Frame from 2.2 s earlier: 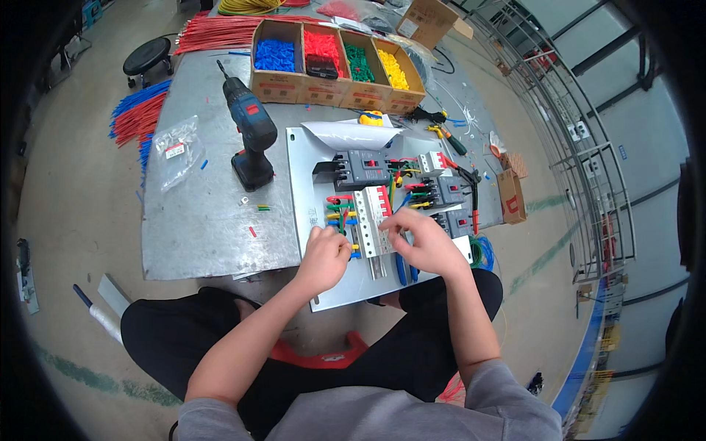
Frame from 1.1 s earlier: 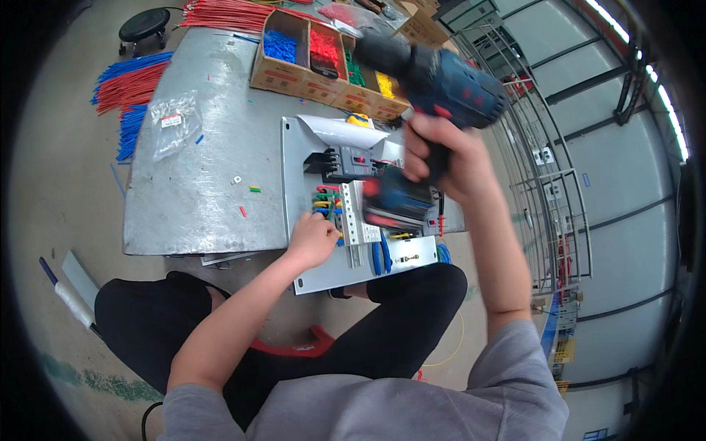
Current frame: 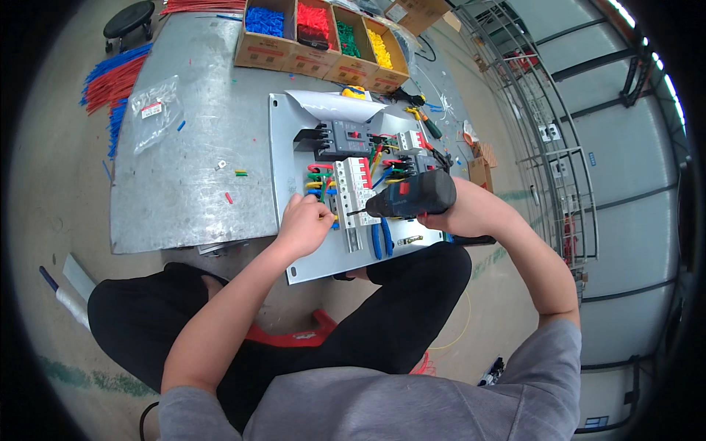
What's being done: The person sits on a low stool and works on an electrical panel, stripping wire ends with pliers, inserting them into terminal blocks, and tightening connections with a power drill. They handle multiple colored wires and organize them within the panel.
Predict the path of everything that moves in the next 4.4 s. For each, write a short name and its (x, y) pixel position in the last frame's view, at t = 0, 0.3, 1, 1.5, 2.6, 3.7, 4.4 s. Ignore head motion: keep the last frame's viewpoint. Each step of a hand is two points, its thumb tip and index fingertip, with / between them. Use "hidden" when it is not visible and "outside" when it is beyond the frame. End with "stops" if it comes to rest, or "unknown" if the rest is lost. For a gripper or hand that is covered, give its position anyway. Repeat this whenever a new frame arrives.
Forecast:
blue and black cordless drill: (417, 198) (412, 196) (410, 195) (483, 175) (444, 191) (435, 194) (444, 191)
left hand: (330, 217)/(326, 219) (331, 217)/(328, 220) (325, 215)/(323, 218) (299, 233)/(301, 219) (297, 255)/(316, 233) (318, 236)/(325, 227) (304, 228)/(310, 219)
right hand: (423, 222)/(418, 205) (420, 219)/(418, 205) (442, 212)/(430, 190) (462, 187)/(468, 169) (435, 206)/(431, 184) (422, 213)/(419, 195) (430, 213)/(424, 187)

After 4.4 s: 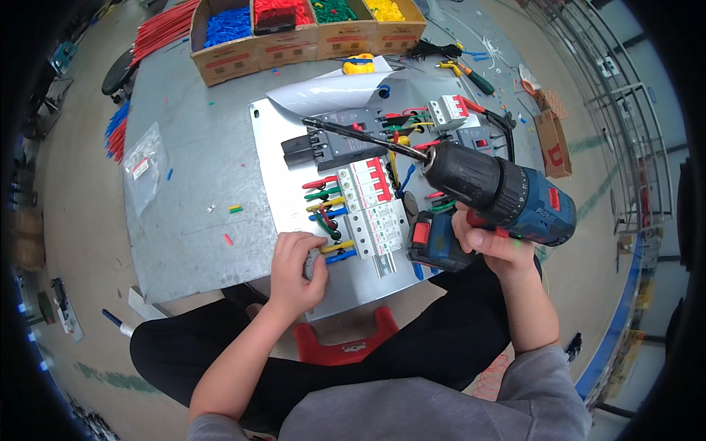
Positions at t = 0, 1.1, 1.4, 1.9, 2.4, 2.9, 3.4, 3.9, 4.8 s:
blue and black cordless drill: (488, 202) (482, 197) (472, 190) (479, 188) (482, 181) (469, 200) (198, 115) (186, 124) (186, 124)
left hand: (318, 257)/(322, 245) (334, 254)/(321, 255) (343, 259)/(329, 260) (356, 268)/(336, 253) (352, 267)/(335, 259) (351, 263)/(336, 232) (348, 293)/(356, 283) (315, 257)/(316, 239) (337, 245)/(337, 236)
right hand: (468, 238)/(461, 192) (465, 237)/(461, 202) (454, 229)/(444, 182) (463, 220)/(452, 179) (465, 209)/(452, 167) (436, 199)/(430, 149) (206, 118)/(212, 108) (254, 149)/(252, 113) (323, 245)/(333, 236)

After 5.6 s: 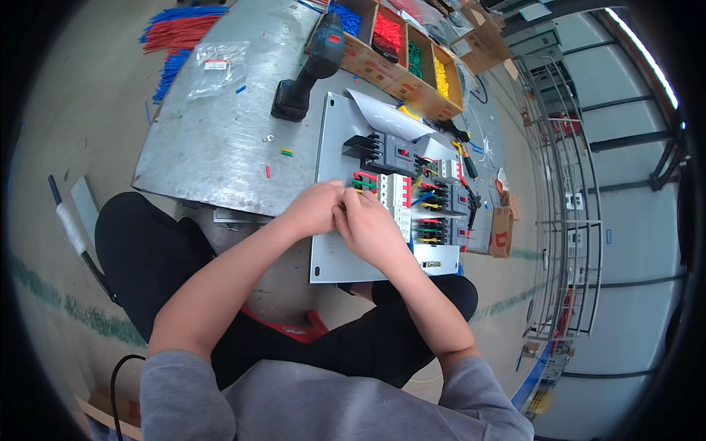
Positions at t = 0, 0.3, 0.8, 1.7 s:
right hand: (338, 212)/(348, 205) (353, 209)/(363, 203) (368, 211)/(374, 213) (389, 222)/(387, 218)

